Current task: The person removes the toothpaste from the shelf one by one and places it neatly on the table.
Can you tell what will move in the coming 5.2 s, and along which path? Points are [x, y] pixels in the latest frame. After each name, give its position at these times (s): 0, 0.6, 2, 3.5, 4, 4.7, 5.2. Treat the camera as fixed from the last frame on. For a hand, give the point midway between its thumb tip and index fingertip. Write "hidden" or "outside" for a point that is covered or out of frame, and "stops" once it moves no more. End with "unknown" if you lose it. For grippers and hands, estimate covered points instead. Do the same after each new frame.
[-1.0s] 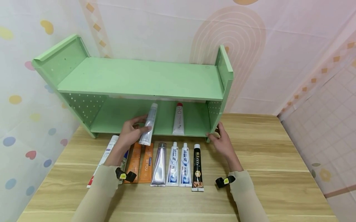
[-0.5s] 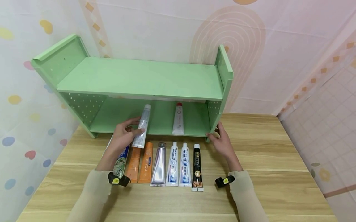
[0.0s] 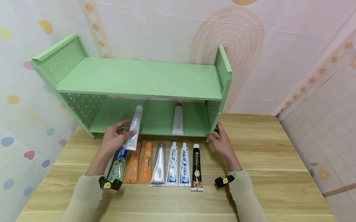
silver-white toothpaste tube with white cap: [135, 128] [125, 133] [93, 152] [91, 160] [88, 162] [83, 165] [83, 165]
left hand: [126, 125] [116, 130] [88, 147] [86, 157] [84, 154] [82, 139] [95, 132]

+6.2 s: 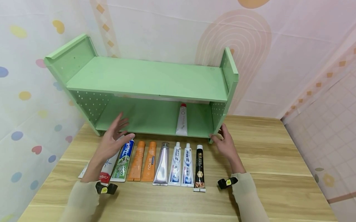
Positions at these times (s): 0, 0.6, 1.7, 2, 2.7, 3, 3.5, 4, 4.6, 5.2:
left hand: [121, 123] [128, 121] [141, 119] [145, 118] [152, 116] [155, 115] [162, 114] [169, 114] [173, 117] [175, 118]

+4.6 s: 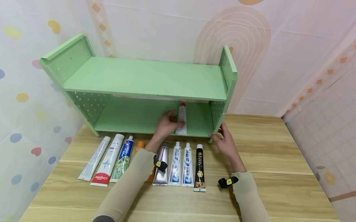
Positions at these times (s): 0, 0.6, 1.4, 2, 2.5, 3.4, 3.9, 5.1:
white toothpaste tube with red cap: [182, 120] [183, 120] [184, 120] [182, 122] [179, 124] [164, 127] [151, 126] [120, 133]
left hand: [172, 117] [174, 117] [175, 119] [173, 121] [169, 124] [154, 126] [141, 125] [111, 131]

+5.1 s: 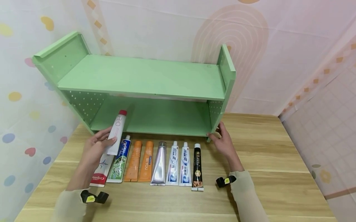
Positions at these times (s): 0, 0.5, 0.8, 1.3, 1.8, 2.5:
white toothpaste tube with red cap: [117, 133] [102, 139] [94, 142] [82, 149] [77, 156] [79, 158]
left hand: [108, 131] [94, 136] [87, 140] [77, 147] [70, 151] [69, 157]

